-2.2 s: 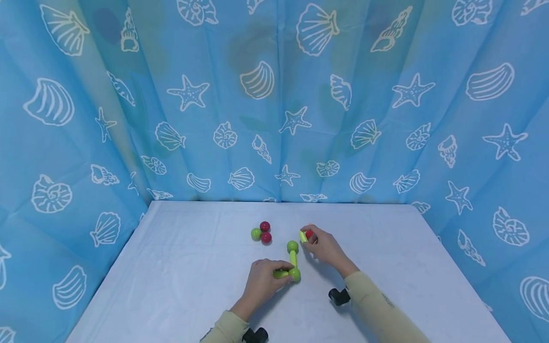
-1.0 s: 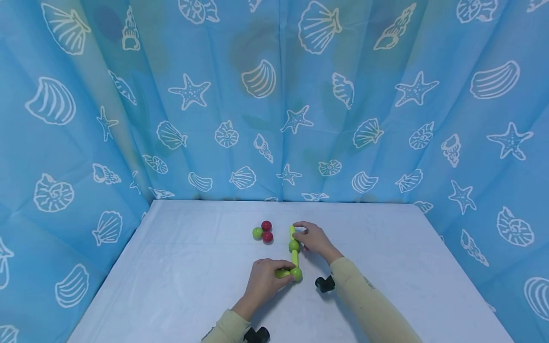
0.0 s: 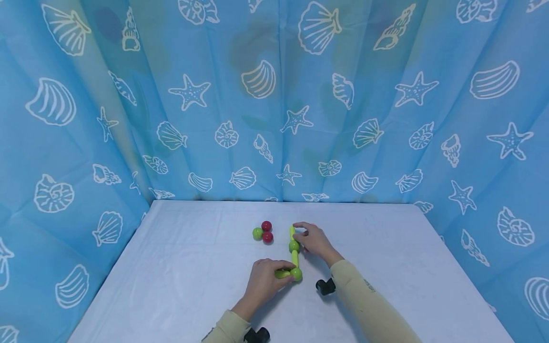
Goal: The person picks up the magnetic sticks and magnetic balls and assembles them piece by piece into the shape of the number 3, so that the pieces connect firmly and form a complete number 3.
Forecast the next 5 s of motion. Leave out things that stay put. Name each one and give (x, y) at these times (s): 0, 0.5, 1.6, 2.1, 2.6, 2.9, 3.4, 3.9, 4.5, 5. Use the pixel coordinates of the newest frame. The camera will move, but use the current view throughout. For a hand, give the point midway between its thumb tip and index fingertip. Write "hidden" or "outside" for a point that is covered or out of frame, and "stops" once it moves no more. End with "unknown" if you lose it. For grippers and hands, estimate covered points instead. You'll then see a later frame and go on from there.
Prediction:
red magnetic ball: (268, 237) (268, 237) (268, 237) (268, 237) (268, 237) (268, 238) (270, 238) (276, 231) (287, 221) (293, 219)
right hand: (297, 228) (298, 229) (294, 227) (286, 228) (276, 232) (272, 235) (274, 235) (280, 228) (290, 218) (296, 216)

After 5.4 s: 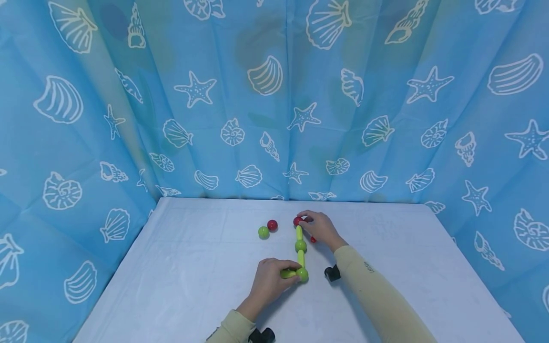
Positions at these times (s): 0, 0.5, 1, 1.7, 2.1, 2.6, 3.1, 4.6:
peach magnetic stick: hidden hidden hidden hidden hidden (324, 227) (327, 229) (334, 240)
right hand: (302, 218) (302, 219) (304, 220) (305, 219) (312, 220) (324, 224) (329, 229) (337, 239)

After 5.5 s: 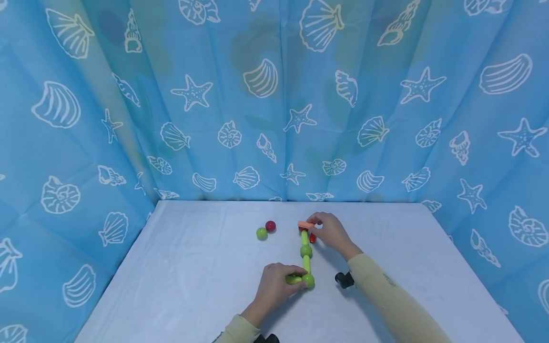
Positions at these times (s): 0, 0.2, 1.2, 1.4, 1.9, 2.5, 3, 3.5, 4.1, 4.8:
peach magnetic stick: (306, 225) (298, 223) (290, 227) stops
left hand: (310, 274) (310, 273) (310, 274) (310, 273) (310, 273) (310, 274) (310, 274) (310, 274) (298, 255) (280, 230)
right hand: (310, 224) (302, 223) (296, 225) (296, 225) (296, 225) (300, 222) (306, 223) stops

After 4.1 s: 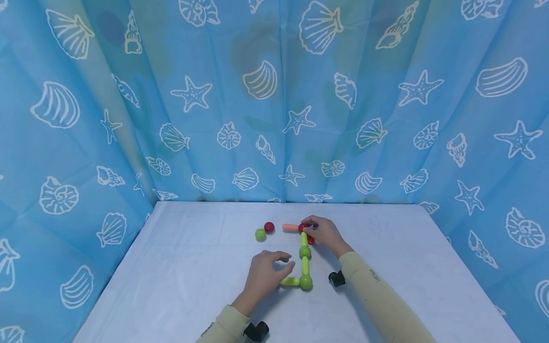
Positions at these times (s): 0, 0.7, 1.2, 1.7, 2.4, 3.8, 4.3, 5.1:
left hand: (297, 256) (278, 231) (275, 225) (276, 224) (280, 226) stops
right hand: (306, 225) (307, 225) (306, 225) (306, 225) (307, 225) (307, 225) (307, 225) (316, 231)

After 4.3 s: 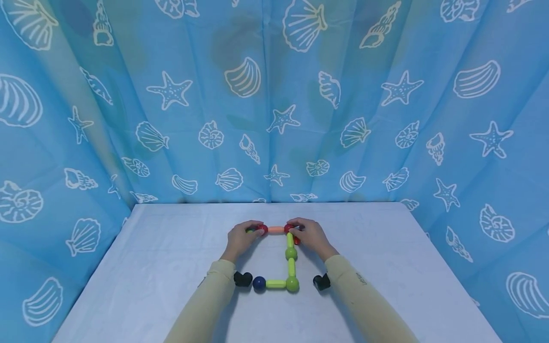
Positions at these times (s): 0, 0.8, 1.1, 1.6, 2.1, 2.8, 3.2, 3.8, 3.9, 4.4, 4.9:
red magnetic stick: (297, 241) (297, 241) (298, 237) (301, 240) (310, 244) (313, 249) (314, 248) (312, 250) (312, 251) (313, 250) (309, 248)
right hand: (293, 225) (302, 231) (302, 234) (305, 238) (314, 243) (316, 246) (316, 247) (316, 249) (316, 249) (316, 249) (312, 246)

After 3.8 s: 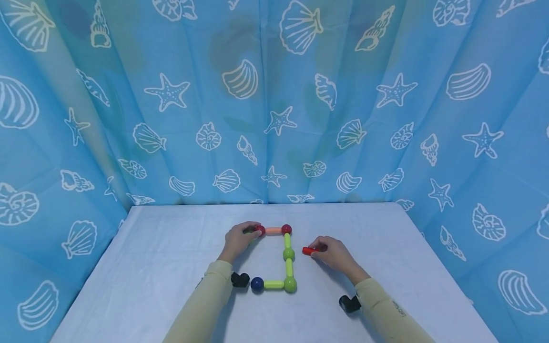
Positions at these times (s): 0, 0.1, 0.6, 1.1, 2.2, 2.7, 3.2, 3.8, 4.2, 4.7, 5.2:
red magnetic stick: (310, 251) (310, 251) (310, 250) (306, 248) (283, 243) (274, 248) (273, 252) stops
right hand: (313, 249) (313, 249) (313, 249) (309, 246) (287, 242) (279, 246) (277, 250) (277, 251) (277, 251) (281, 249) (288, 250)

